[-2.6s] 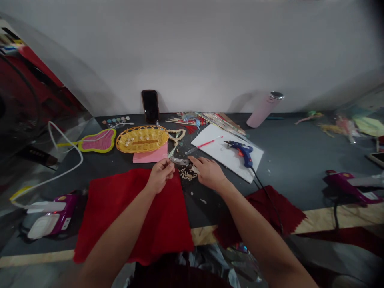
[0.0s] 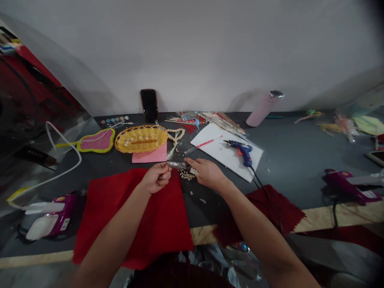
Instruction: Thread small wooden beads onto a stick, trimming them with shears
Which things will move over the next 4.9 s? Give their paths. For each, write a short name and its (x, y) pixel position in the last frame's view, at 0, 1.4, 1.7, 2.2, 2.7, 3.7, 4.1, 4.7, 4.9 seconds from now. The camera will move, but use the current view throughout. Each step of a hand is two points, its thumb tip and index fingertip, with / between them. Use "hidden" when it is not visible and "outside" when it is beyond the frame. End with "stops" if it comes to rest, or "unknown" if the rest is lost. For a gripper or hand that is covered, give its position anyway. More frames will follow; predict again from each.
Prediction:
pruning shears with red and black handles: (186, 166) (189, 164) (187, 165) (189, 163) (188, 164) (187, 165) (187, 166) (190, 159) (198, 152)
left hand: (170, 167)/(169, 170) (173, 166)/(173, 169) (172, 165)/(171, 169) (174, 164)/(173, 166) (173, 165)/(171, 168) (173, 166)/(172, 170) (173, 166)/(173, 171) (168, 161)/(169, 165) (174, 164)/(177, 167)
right hand: (198, 173)/(186, 159) (199, 171)/(189, 155) (196, 172)/(188, 159) (198, 170)/(190, 156) (197, 172)/(188, 157) (197, 173)/(187, 159) (197, 172)/(187, 161) (195, 166)/(193, 150) (197, 161)/(202, 146)

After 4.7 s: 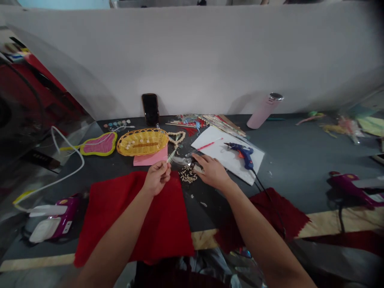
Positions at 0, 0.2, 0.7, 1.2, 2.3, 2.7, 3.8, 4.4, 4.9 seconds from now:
pruning shears with red and black handles: (191, 162) (199, 155) stops
thin short stick for beads: (168, 162) (176, 166) (183, 171) (183, 175) (178, 170) (177, 165) (180, 167) stops
left hand: (169, 164)/(171, 168) (175, 167)/(178, 170) (182, 174)/(181, 175) (184, 176)/(182, 181) (177, 170)/(178, 174) (175, 168)/(178, 167) (179, 169)/(180, 169) (182, 172)/(183, 173) (182, 171)/(183, 175)
right hand: (196, 169)/(195, 153) (198, 164)/(203, 148) (191, 166)/(190, 173) (187, 174)/(189, 183) (192, 169)/(191, 172) (196, 169)/(189, 169) (187, 169)/(183, 171) (187, 172)/(184, 168) (187, 173)/(183, 168)

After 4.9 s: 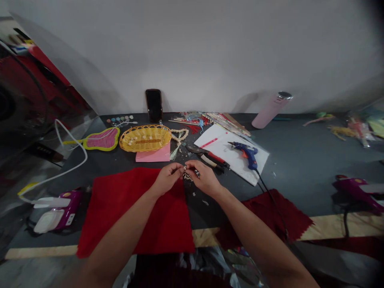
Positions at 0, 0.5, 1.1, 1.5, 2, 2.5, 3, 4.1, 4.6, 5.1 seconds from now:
pruning shears with red and black handles: (203, 154) (203, 154) (203, 154) (203, 154) (203, 154) (203, 154) (204, 153) (193, 159) stops
thin short stick for beads: (184, 167) (185, 169) (185, 169) (185, 169) (185, 169) (183, 168) (182, 163) (171, 156) stops
left hand: (184, 169)/(185, 173) (186, 172)/(186, 175) (185, 173)/(186, 173) (185, 173)/(186, 174) (185, 172)/(186, 174) (185, 170)/(185, 174) (181, 166)/(182, 167) (171, 159)/(172, 159) (173, 160)/(174, 162) (175, 162)/(174, 164)
right hand: (189, 170)/(185, 166) (189, 171)/(188, 174) (189, 170)/(189, 173) (189, 170)/(188, 173) (189, 170)/(188, 173) (191, 168)/(189, 170) (209, 159)/(208, 156) (203, 168)/(195, 161) stops

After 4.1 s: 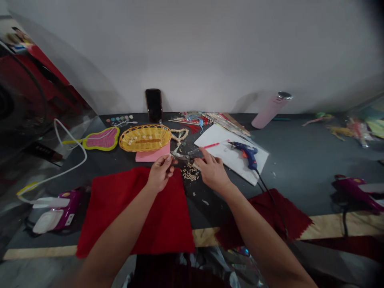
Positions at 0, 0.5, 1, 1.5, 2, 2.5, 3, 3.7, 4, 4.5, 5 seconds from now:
left hand: (172, 159)/(172, 159) (173, 160)/(174, 161) (175, 162)/(174, 164) (176, 163)/(175, 166) (176, 162)/(175, 164) (175, 163)/(175, 167) (174, 162)/(174, 166) (175, 164)/(174, 168) (173, 164)/(173, 168) (175, 162)/(175, 165) (174, 166)/(174, 169)

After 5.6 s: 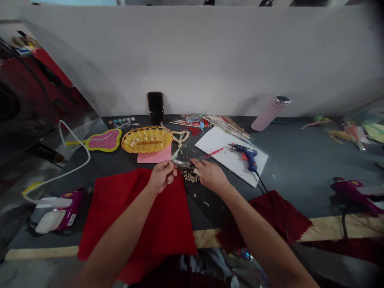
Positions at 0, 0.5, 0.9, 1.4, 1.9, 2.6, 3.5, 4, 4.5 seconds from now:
pruning shears with red and black handles: (191, 166) (193, 165) (193, 166) (192, 167) (193, 169) (193, 169) (193, 166) (196, 164) (205, 155)
left hand: (175, 163)/(175, 168) (178, 165)/(179, 168) (177, 166)/(176, 170) (177, 168)/(175, 171) (175, 169)/(175, 172) (177, 169)/(176, 173) (177, 165)/(177, 169) (177, 166)/(178, 169) (174, 160)/(175, 158)
right hand: (202, 173)/(192, 159) (205, 172)/(194, 158) (203, 173)/(192, 159) (204, 173)/(192, 159) (202, 173)/(193, 162) (202, 176)/(191, 165) (203, 173)/(194, 160) (200, 169)/(197, 158) (205, 164)/(210, 152)

